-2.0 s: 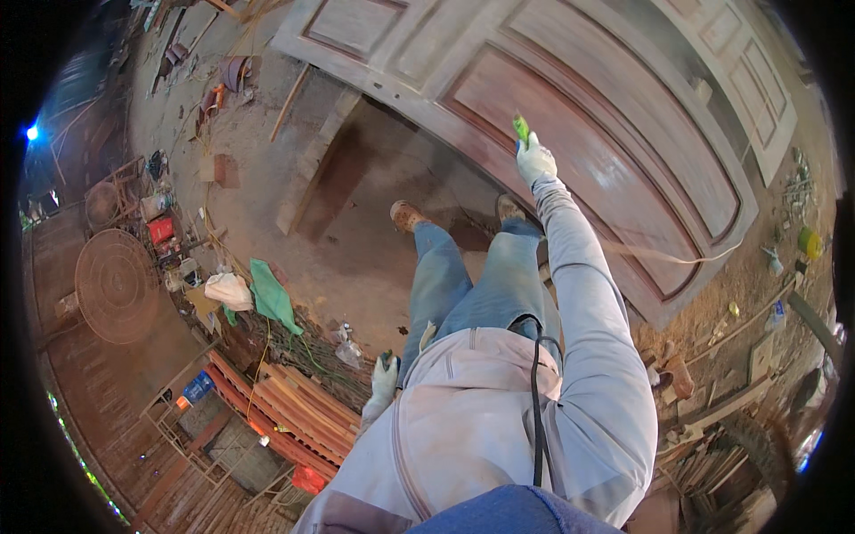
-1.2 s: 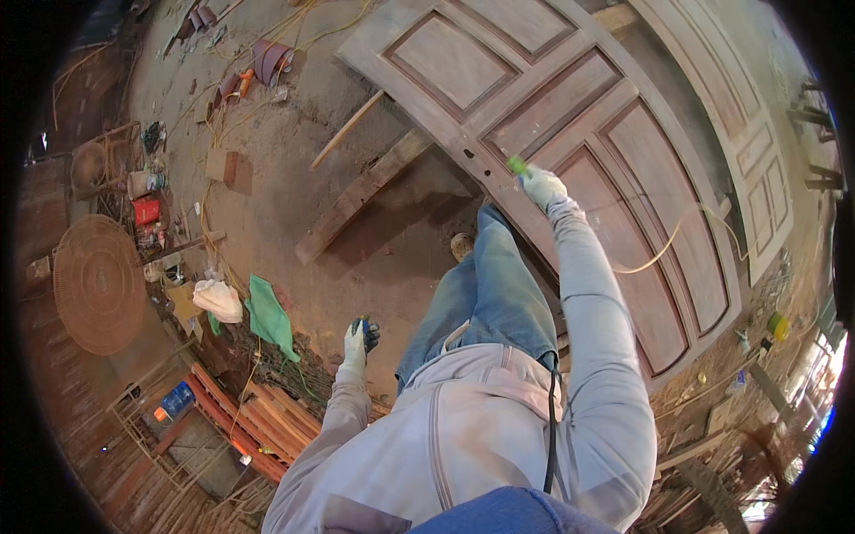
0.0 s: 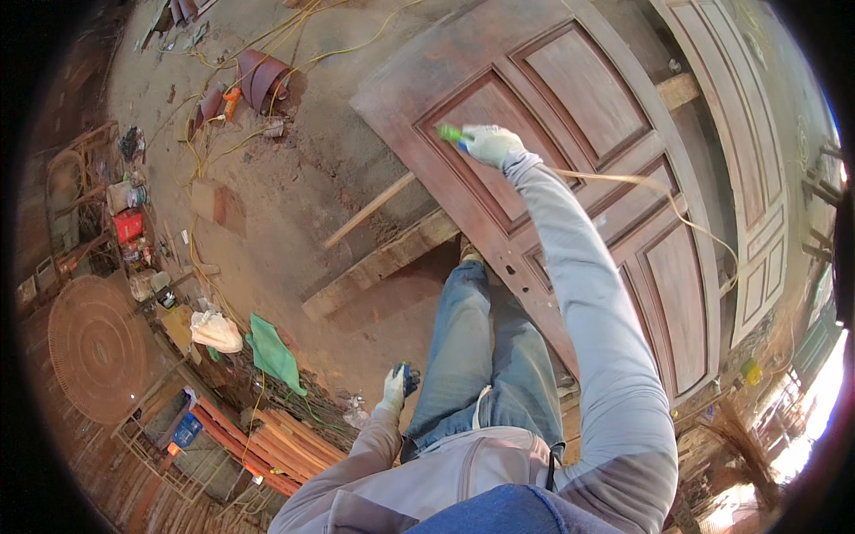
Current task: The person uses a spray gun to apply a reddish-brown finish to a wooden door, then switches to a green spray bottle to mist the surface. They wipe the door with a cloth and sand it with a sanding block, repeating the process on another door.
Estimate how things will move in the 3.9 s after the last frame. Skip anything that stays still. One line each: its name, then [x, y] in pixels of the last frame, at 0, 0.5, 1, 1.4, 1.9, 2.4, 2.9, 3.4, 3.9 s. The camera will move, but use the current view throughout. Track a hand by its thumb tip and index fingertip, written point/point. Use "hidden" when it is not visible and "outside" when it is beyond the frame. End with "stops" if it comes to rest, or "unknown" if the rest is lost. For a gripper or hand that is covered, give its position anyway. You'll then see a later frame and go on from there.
green air spray gun with hose: [452, 133] [618, 84] [558, 19] [659, 137] [595, 157] [607, 255] [622, 286] [581, 389] [626, 359]
left hand: [403, 364]/[407, 363] [400, 355]/[399, 353] [391, 306]/[386, 302] [396, 321]/[395, 319] [381, 302]/[382, 302] [396, 321]/[395, 319] [394, 309]/[394, 310] [401, 308]/[398, 306] [459, 337]/[455, 330]
right hand: [464, 128]/[475, 127] [612, 83]/[611, 97] [551, 24]/[549, 35] [660, 138]/[654, 150] [603, 168]/[598, 166] [609, 269]/[607, 268] [622, 299]/[619, 297] [579, 399]/[575, 395] [634, 372]/[626, 366]

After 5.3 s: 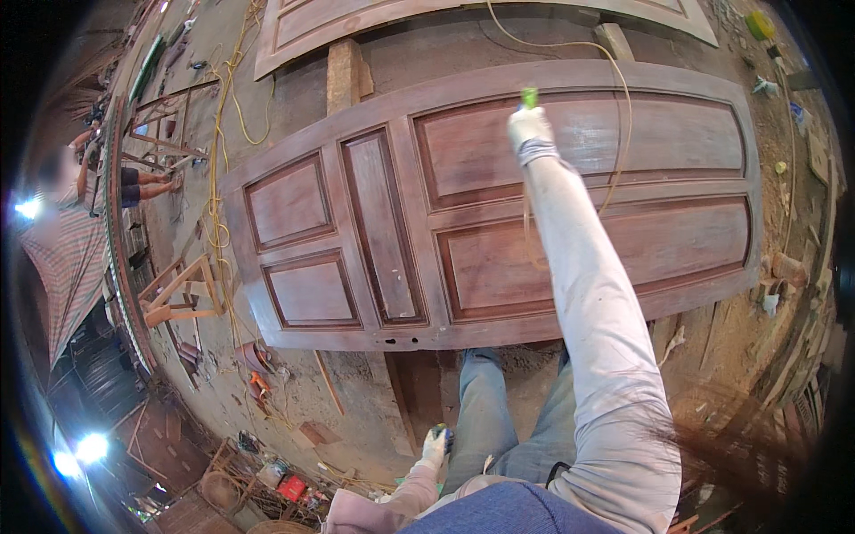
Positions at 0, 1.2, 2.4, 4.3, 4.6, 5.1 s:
green air spray gun with hose: [529, 99] [709, 243] [660, 347] [697, 306] [721, 211] [662, 66]
left hand: [444, 428]/[444, 425] [443, 378]/[447, 374] [439, 383]/[438, 378] [545, 352]/[547, 351] [563, 295]/[540, 284] [598, 172]/[555, 165]
right hand: [518, 105]/[527, 115] [710, 253]/[701, 262] [667, 356]/[658, 364] [697, 314]/[690, 314] [726, 220]/[716, 216] [665, 73]/[664, 77]

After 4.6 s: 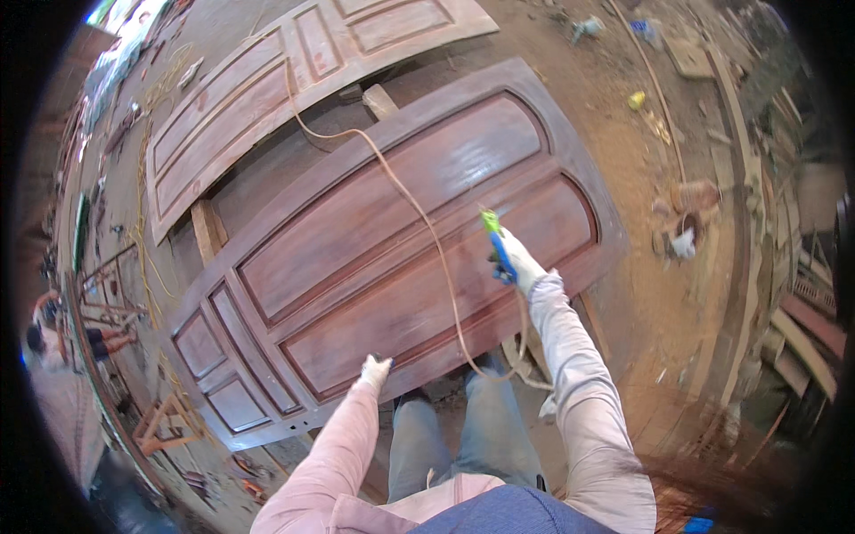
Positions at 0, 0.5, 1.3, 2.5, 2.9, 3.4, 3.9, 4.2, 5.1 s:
green air spray gun with hose: [490, 222] [389, 112] [422, 90] [534, 108] [596, 308] [551, 336] [535, 324] [552, 320] [528, 386]
left hand: [393, 355]/[376, 351] [398, 233]/[364, 243] [392, 228]/[346, 261] [392, 244]/[345, 271] [373, 263]/[371, 239] [364, 273]/[343, 262] [466, 431]/[467, 418] [454, 429]/[456, 424] [313, 399]/[311, 395]
right hand: [496, 230]/[492, 228] [391, 118]/[399, 119] [418, 99]/[426, 98] [533, 116]/[536, 117] [601, 319]/[586, 311] [556, 347]/[541, 346] [542, 329]/[529, 334] [554, 327]/[538, 327] [538, 391]/[539, 391]

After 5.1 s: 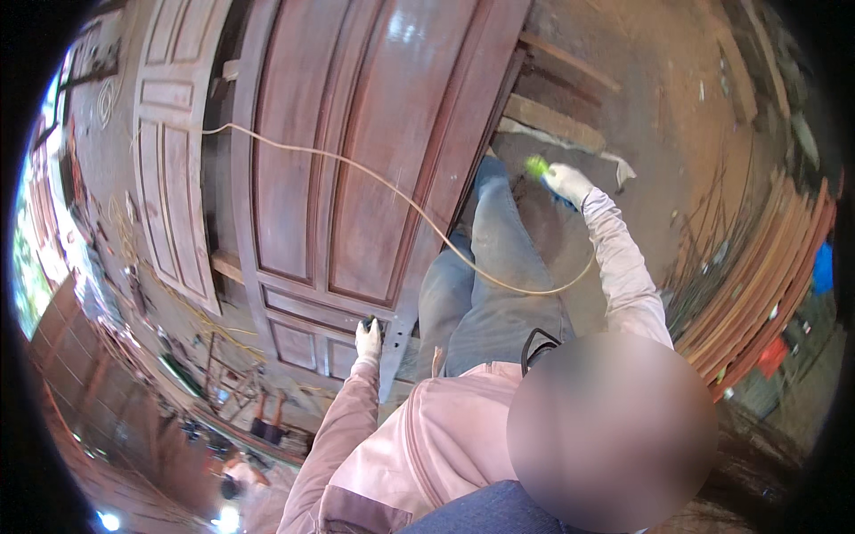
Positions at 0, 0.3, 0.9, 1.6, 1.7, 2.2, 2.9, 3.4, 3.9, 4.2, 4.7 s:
green air spray gun with hose: [537, 167] outside outside [257, 173] [312, 187] [335, 160] [332, 86] outside [301, 69] [262, 215] [315, 293]
left hand: [375, 317]/[374, 314] [428, 330]/[428, 328] [490, 342]/[495, 342] [553, 320]/[553, 315] [566, 319]/[565, 315] [556, 363]/[559, 359] [564, 356]/[566, 351] [556, 354]/[560, 350] [542, 349]/[544, 347] [540, 349]/[542, 345] [570, 322]/[572, 318]
right hand: [549, 166]/[555, 165] [518, 20]/[526, 26] outside [271, 180]/[273, 164] [301, 187]/[306, 163] [334, 162]/[350, 158] [328, 83]/[345, 74] outside [307, 85]/[318, 70] [254, 209]/[264, 193] [328, 296]/[331, 283]

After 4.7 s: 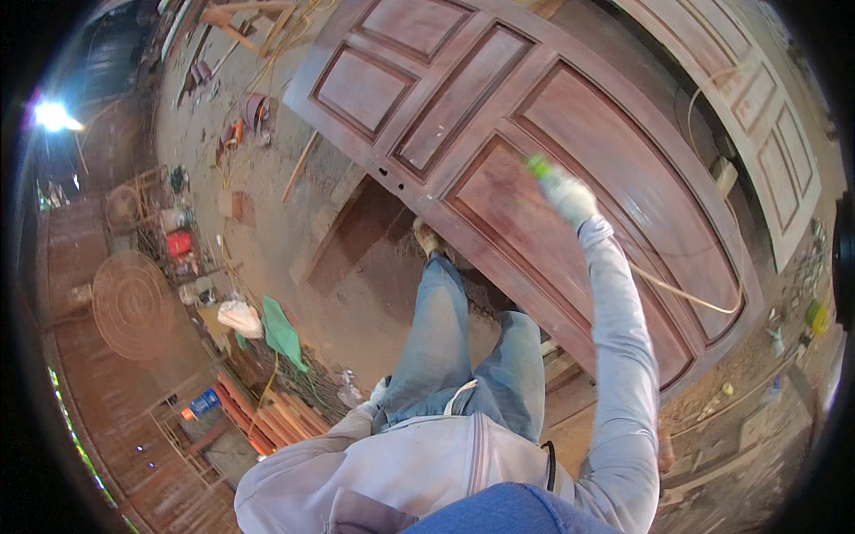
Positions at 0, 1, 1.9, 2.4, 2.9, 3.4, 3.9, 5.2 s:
green air spray gun with hose: [538, 167] [428, 71] outside [291, 83] [282, 113] [284, 131] [334, 17] [342, 166]
left hand: [399, 384]/[396, 377] [361, 331]/[365, 329] [333, 304]/[338, 307] [334, 284]/[340, 288] [372, 310]/[370, 301] [374, 306]/[381, 303] [364, 303]/[368, 301] [354, 243]/[354, 244]
right hand: [535, 194]/[539, 193] [417, 92]/[429, 93] outside/[363, 9] [290, 83]/[305, 87] [276, 109]/[293, 113] [283, 133]/[292, 128] [331, 23]/[341, 23] [338, 172]/[352, 170]

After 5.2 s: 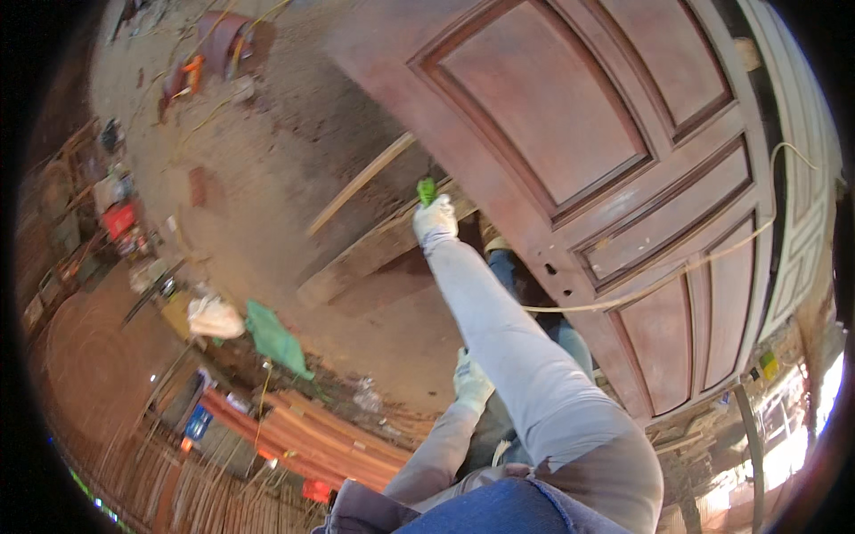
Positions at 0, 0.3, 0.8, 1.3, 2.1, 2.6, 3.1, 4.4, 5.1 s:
green air spray gun with hose: [426, 191] [439, 175] [453, 233] [454, 244] [747, 186] [731, 58] [759, 150] [741, 349] [751, 214]
left hand: [490, 360]/[478, 348] [479, 363]/[473, 353] [496, 352]/[474, 336] [484, 356]/[464, 341] [668, 140]/[634, 78] [670, 134]/[630, 71] [664, 139]/[626, 74] [650, 112]/[610, 68] [454, 326]/[438, 303]
right hand: [420, 203]/[443, 200] [430, 180]/[452, 175] [443, 242]/[458, 243] [445, 258]/[463, 256] [744, 202]/[743, 202] [734, 61]/[734, 66] [760, 148]/[758, 155] [740, 360]/[734, 360] [734, 237]/[725, 238]

